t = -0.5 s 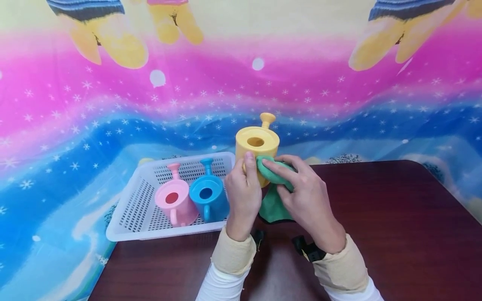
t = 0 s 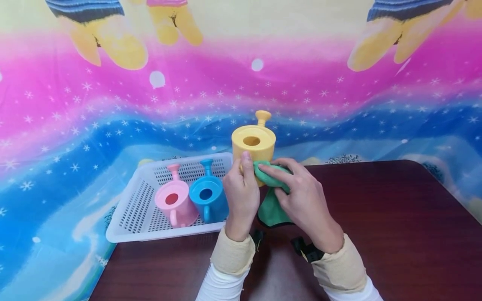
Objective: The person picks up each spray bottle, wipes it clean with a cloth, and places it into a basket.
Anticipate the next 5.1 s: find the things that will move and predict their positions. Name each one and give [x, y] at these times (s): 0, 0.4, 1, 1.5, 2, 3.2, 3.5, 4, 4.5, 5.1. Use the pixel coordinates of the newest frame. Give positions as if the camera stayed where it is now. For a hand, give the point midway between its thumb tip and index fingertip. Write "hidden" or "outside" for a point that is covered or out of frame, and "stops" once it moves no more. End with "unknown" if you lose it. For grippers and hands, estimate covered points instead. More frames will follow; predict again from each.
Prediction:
yellow watering can: [254, 149] [250, 147] [244, 146] [239, 145] [241, 150] [254, 158] [248, 154] [238, 147] [237, 148] [250, 157]
green cloth: [272, 193] [270, 195] [268, 197] [269, 200] [274, 196] [280, 190] [278, 194] [276, 197] [278, 197] [286, 190]
left hand: [254, 164] [249, 164] [241, 164] [232, 164] [227, 165] [239, 167] [232, 168] [215, 169] [211, 169] [224, 168]
right hand: [270, 176] [268, 179] [264, 182] [263, 185] [272, 179] [280, 172] [276, 176] [272, 181] [275, 180] [284, 171]

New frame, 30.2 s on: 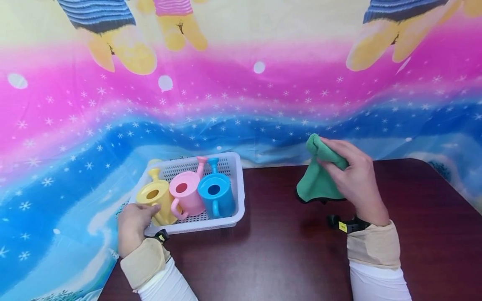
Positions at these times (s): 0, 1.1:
green cloth: [316, 171] [348, 200]
left hand: [157, 211] [212, 158]
right hand: [322, 149] [355, 178]

